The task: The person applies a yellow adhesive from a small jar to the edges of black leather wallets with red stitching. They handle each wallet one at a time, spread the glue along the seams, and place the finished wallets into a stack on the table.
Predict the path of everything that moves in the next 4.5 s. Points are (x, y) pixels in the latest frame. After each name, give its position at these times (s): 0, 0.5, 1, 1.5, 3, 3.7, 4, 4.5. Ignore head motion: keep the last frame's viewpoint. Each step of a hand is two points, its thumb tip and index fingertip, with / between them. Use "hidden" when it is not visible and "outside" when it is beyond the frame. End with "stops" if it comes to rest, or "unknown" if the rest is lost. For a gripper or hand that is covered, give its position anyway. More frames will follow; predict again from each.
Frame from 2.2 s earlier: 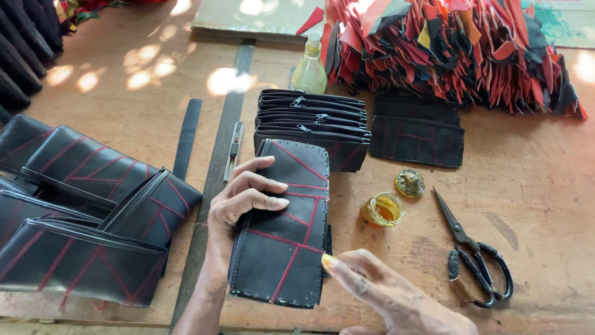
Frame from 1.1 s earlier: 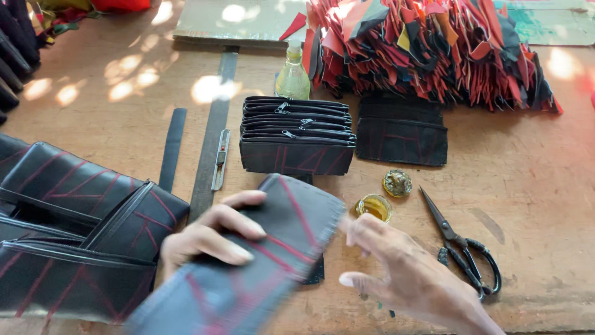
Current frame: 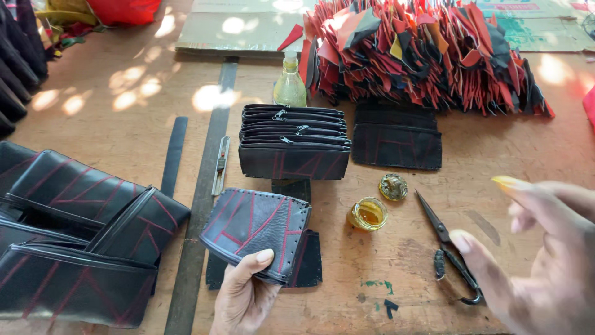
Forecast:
black wallet with red stitching: (257, 234) (271, 238) (271, 223) (271, 222) (253, 228) (251, 225) (252, 224) (252, 218)
left hand: (267, 253)/(265, 222) (274, 258)/(279, 227) (277, 238)/(286, 228) (279, 233)/(283, 227) (289, 263)/(277, 225) (288, 259)/(275, 219) (289, 254)/(276, 216) (291, 244)/(279, 211)
right hand: (447, 239)/(489, 188) (329, 303)/(327, 207) (329, 284)/(306, 253) (353, 277)/(309, 256) (356, 264)/(345, 224) (370, 282)/(330, 265) (383, 273)/(337, 244) (366, 275)/(333, 253)

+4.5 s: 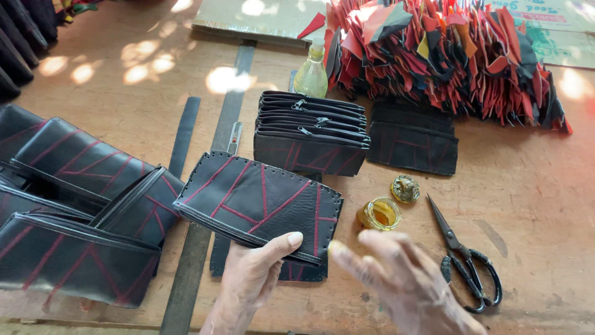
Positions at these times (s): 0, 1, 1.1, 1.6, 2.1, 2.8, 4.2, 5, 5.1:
black wallet with red stitching: (259, 207) (258, 203) (257, 203) (208, 248) (214, 257) (217, 253) (215, 217) (324, 158) (319, 161)
left hand: (297, 238)/(286, 203) (293, 229)/(282, 197) (285, 224)/(275, 196) (241, 217)/(264, 212) (252, 208)/(268, 210) (258, 201)/(264, 213) (252, 174)/(251, 198) (293, 155)/(306, 139) (298, 156)/(309, 142)
right hand: (369, 275)/(339, 251) (368, 284)/(330, 259) (379, 277)/(358, 244) (388, 247)/(386, 221) (334, 329)/(327, 253) (333, 332)/(318, 263) (329, 298)/(319, 284) (329, 316)/(317, 299) (332, 314)/(319, 297)

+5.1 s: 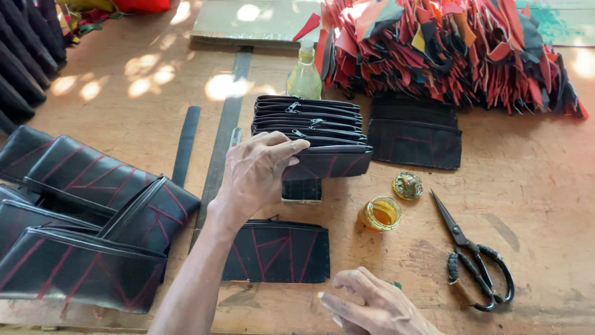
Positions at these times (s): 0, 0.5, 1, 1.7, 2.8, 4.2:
black wallet with red stitching: (318, 162) (314, 166) (312, 166) (305, 165) stops
black wallet with red stitching: (274, 252) (274, 252) (274, 252) (274, 252) (304, 252) (295, 243)
left hand: (297, 158)/(307, 144) (295, 161)/(307, 148) (289, 160)/(295, 139) (302, 243)/(303, 206) (307, 253)/(304, 223) (295, 243)/(300, 223)
right hand: (340, 314)/(325, 298) (349, 317)/(334, 295) (377, 297)/(369, 270) (395, 253)/(390, 212) (354, 299)/(361, 219) (400, 321)/(340, 233)

